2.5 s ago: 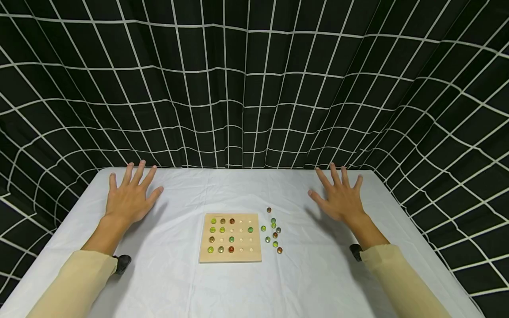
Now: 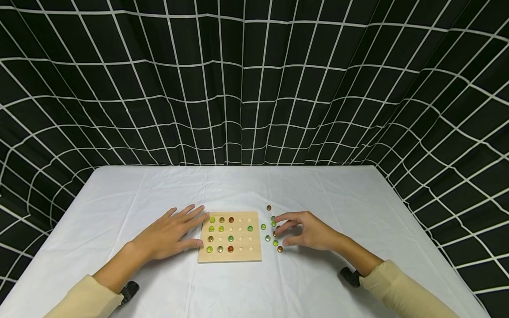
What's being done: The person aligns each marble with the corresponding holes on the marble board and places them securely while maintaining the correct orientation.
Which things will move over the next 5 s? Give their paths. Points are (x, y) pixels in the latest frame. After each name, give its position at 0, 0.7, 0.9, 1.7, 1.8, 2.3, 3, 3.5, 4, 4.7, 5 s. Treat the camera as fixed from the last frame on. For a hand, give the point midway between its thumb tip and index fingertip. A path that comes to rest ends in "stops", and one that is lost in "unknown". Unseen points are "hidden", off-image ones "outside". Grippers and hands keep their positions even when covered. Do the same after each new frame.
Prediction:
amber glass marble: (280, 249) (280, 249) (280, 249) (280, 248) (279, 249) (276, 248) (257, 245) (252, 247) stops
right hand: (282, 234) (282, 246) (282, 246) (281, 247) (281, 247) (279, 246) (260, 241) (254, 247) (255, 246) (275, 221) (280, 222)

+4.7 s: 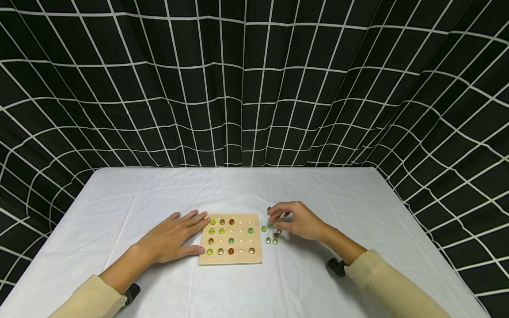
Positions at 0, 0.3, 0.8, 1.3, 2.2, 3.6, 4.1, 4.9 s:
smoky olive glass marble: (279, 231) (279, 231) (279, 230) (280, 231) (272, 228) (251, 239) stops
right hand: (276, 223) (280, 224) (283, 226) (282, 229) (276, 227) (255, 238) (260, 233) (278, 235)

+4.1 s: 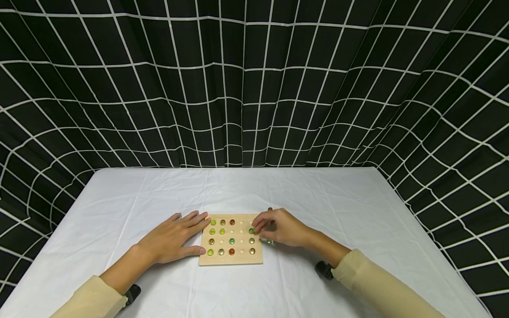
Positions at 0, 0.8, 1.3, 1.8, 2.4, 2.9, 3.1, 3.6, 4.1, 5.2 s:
reddish-brown glass marble: (276, 236) (276, 236) (277, 235) (277, 235) (272, 233) (258, 234) (253, 237) (245, 245) (242, 249) (242, 252)
right hand: (260, 234) (279, 236) (281, 234) (280, 234) (275, 232) (262, 233) (256, 238) (248, 244) (245, 247) (271, 217)

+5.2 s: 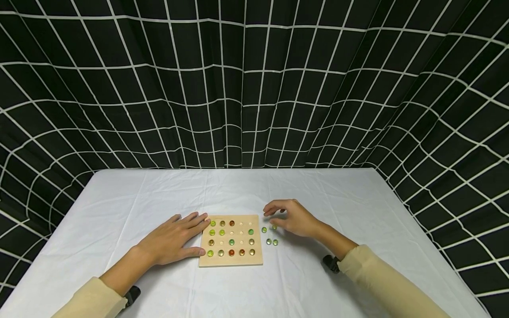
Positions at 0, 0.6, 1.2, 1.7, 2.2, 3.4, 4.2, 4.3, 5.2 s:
emerald green glass marble: hidden (275, 222) (275, 222) (270, 219) (251, 228) (242, 242) stops
right hand: (271, 218) (277, 218) (276, 221) (272, 218) (255, 229) (245, 238) (268, 206) (269, 207) (272, 209)

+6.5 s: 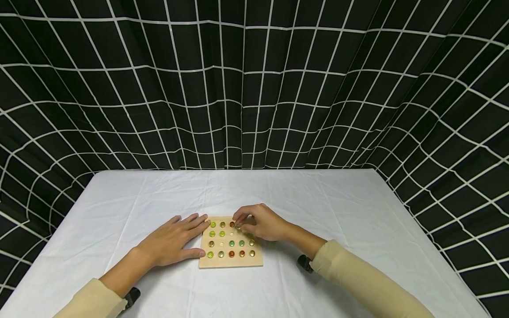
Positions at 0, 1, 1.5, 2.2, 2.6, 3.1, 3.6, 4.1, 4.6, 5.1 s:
brown glass marble: (239, 228) (222, 242) stops
lime green glass marble: (275, 228) (275, 228) hidden hidden hidden (275, 228) (274, 228) (266, 224) (252, 224) (242, 231)
right hand: (241, 226) (223, 241) (231, 229) (263, 219) (273, 225) (277, 227) (276, 227) (269, 224) (255, 223) (244, 230)

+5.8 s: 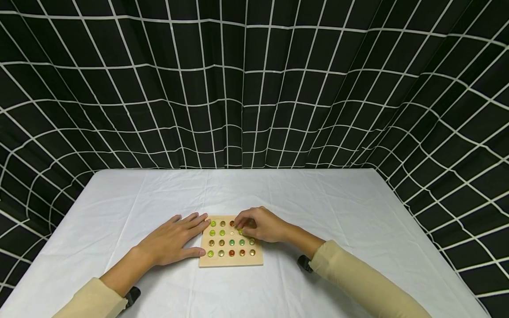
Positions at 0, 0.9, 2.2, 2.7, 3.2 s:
light green glass marble: (264, 230) (264, 230) (263, 229) (263, 227) (250, 224)
right hand: (243, 230) (262, 220) (266, 228) (265, 224) (252, 221)

